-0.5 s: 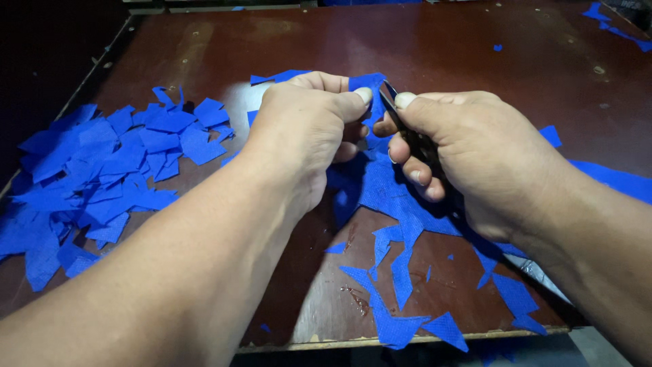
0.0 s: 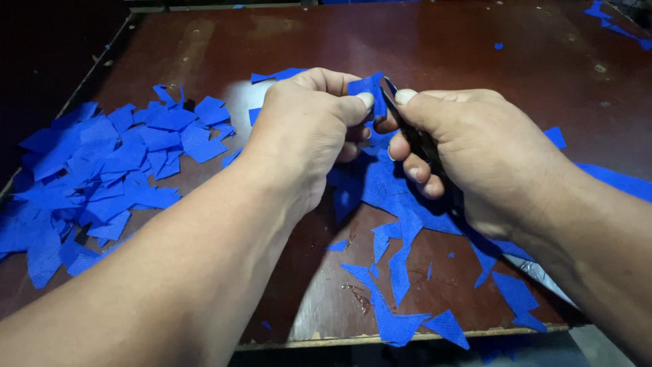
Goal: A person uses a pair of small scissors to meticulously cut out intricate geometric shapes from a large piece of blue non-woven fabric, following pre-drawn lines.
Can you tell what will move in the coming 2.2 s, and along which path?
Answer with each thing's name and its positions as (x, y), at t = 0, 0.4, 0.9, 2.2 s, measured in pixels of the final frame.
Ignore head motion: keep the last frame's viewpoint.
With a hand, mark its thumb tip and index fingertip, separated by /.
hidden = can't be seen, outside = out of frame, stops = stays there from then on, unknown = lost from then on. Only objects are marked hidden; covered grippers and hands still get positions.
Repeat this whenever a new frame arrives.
left hand: (369, 99)/(369, 93) (363, 98)/(360, 92) (374, 96)/(370, 95) (388, 97)/(380, 103)
right hand: (396, 102)/(381, 127) (403, 101)/(392, 122) (395, 101)/(390, 130) (391, 92)/(396, 123)

